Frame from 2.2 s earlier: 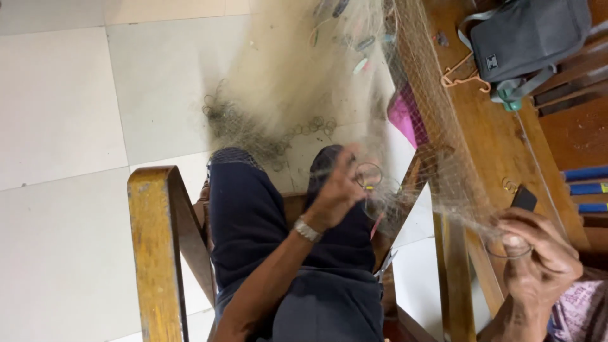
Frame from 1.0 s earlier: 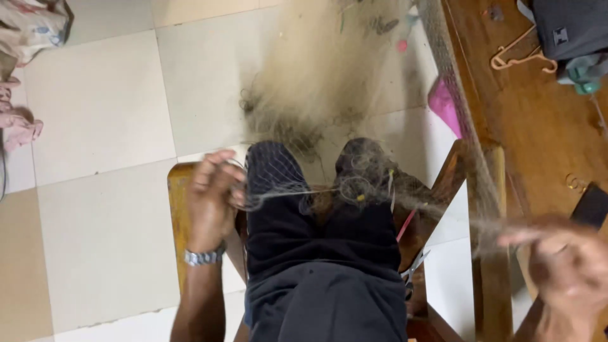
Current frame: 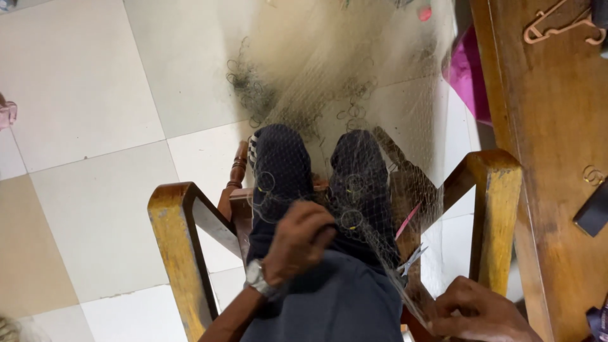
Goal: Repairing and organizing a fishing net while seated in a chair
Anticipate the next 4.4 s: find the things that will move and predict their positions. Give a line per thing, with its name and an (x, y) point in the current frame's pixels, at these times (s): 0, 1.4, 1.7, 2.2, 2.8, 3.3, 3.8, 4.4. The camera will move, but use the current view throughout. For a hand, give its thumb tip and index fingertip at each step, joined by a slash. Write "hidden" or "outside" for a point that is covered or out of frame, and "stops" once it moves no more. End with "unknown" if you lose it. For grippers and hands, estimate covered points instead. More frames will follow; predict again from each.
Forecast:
pale fishing net with metal rings: (333, 85) (312, 81) (318, 82) (330, 82) (332, 80) (337, 81) (330, 84) (322, 82)
left hand: (328, 227)/(330, 217) (315, 220)/(318, 226) (301, 207)/(304, 214) (302, 198)/(301, 204) (330, 190)/(329, 206) (344, 207)/(348, 201) (345, 210)/(348, 200) (382, 238)/(368, 184)
right hand: (438, 336)/(428, 332) (412, 148)/(409, 144) (421, 153)/(419, 148) (463, 182)/(462, 175) (371, 200)/(369, 189) (357, 207)/(354, 207) (372, 201)/(367, 196) (388, 195)/(388, 189)

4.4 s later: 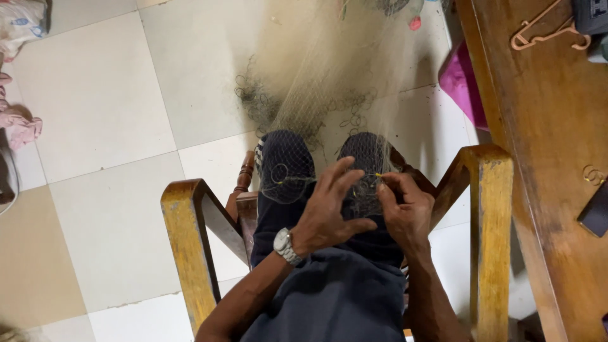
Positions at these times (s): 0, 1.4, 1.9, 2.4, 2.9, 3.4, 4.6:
pale fishing net with metal rings: (318, 81) (321, 89) (320, 90) (320, 89) (299, 83) (290, 85) (288, 89)
left hand: (376, 220)/(361, 170) (359, 194)/(363, 197) (359, 188)/(358, 197) (350, 184)/(353, 195) (342, 189)/(344, 195) (335, 202)/(338, 202) (336, 201)/(335, 203)
right hand: (382, 183)/(381, 177) (367, 191)/(352, 192) (361, 190)/(358, 188) (358, 209)/(349, 213) (363, 206)/(357, 214) (364, 202)/(361, 207) (373, 204)/(369, 211)

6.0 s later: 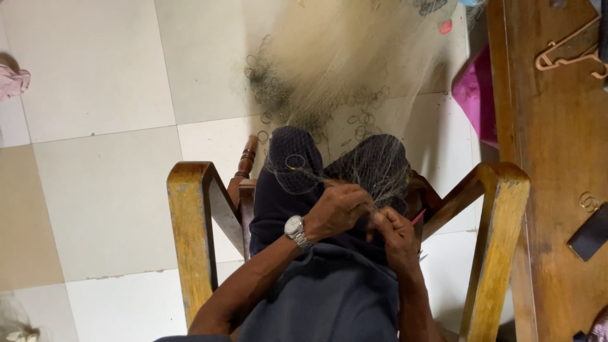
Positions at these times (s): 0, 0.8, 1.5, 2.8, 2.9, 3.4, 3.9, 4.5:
pale fishing net with metal rings: (333, 81) (337, 78) (341, 85) (305, 77) (297, 78) (289, 82) (306, 77) (322, 69)
left hand: (371, 202)/(369, 204) (358, 230)/(358, 233) (325, 215)/(322, 215) (384, 195)/(375, 190) (404, 202)/(394, 174) (444, 148)/(459, 94) (471, 173)/(488, 102) (442, 194)/(460, 117)
right hand: (377, 213)/(374, 227) (387, 214)/(396, 200) (412, 245)/(410, 242) (526, 220)/(504, 233) (532, 227)/(514, 241) (570, 209)/(558, 220) outside/(590, 207) (452, 179)/(458, 161)

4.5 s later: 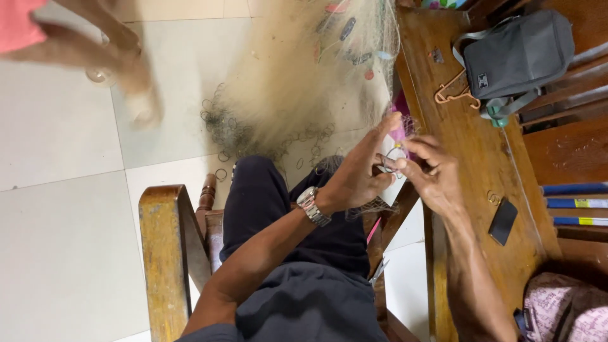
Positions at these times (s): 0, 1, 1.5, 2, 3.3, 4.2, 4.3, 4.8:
pale fishing net with metal rings: (290, 85) (295, 84) (291, 84) (294, 84) (298, 82) (301, 79) stops
left hand: (392, 171)/(394, 110) (396, 159)/(387, 108) (386, 149)/(384, 141) (389, 149)/(391, 150) (372, 155)/(375, 155) (369, 161)/(366, 165) (363, 162)/(361, 162) (367, 167)/(366, 169)
right hand: (396, 163)/(398, 149) (419, 139)/(428, 162) (413, 132)/(423, 159) (413, 129)/(424, 158) (398, 128)/(396, 145) (393, 150)/(394, 135) (401, 155)/(402, 146) (367, 172)/(361, 181)

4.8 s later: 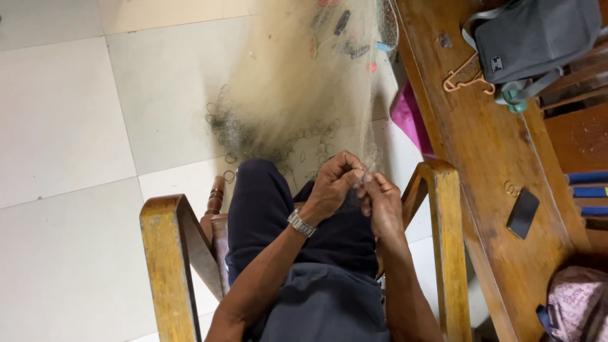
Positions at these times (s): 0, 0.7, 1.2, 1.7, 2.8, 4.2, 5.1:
pale fishing net with metal rings: (295, 81) (293, 80) (290, 82) (290, 83) (318, 80) (321, 83) (287, 82)
left hand: (365, 171)/(364, 172) (362, 173)/(362, 175) (362, 169)/(362, 175) (365, 167)/(365, 171) (294, 191)/(291, 199) (196, 208)/(61, 173) outside
right hand: (368, 174)/(363, 183) (384, 175)/(377, 186) (396, 170)/(382, 175) (377, 172)/(369, 182) (467, 201)/(454, 204) (434, 163)/(433, 163) (337, 132)/(337, 133)

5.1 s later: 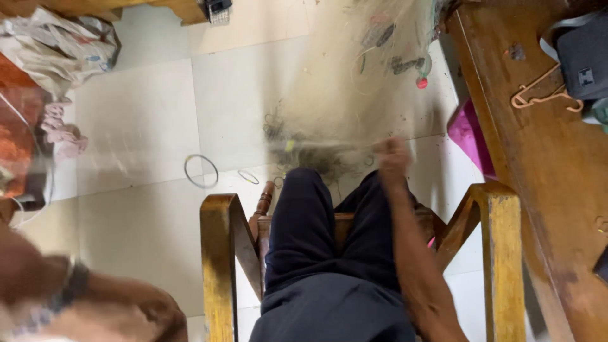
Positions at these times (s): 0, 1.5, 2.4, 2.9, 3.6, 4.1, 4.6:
pale fishing net with metal rings: (333, 95) (353, 104) (341, 117) (354, 115) (366, 116) (339, 121) (334, 121)
left hand: outside (336, 207)/(338, 206) (356, 208)/(365, 215) (284, 218)/(300, 223) (278, 178)/(290, 183) (251, 197)/(264, 197) (254, 211)/(268, 207)
right hand: (382, 144)/(382, 146) (413, 265)/(411, 259) (431, 248)/(433, 242) (385, 212)/(397, 188) (437, 235)/(439, 224) (422, 270)/(421, 251) (386, 251)/(385, 241)

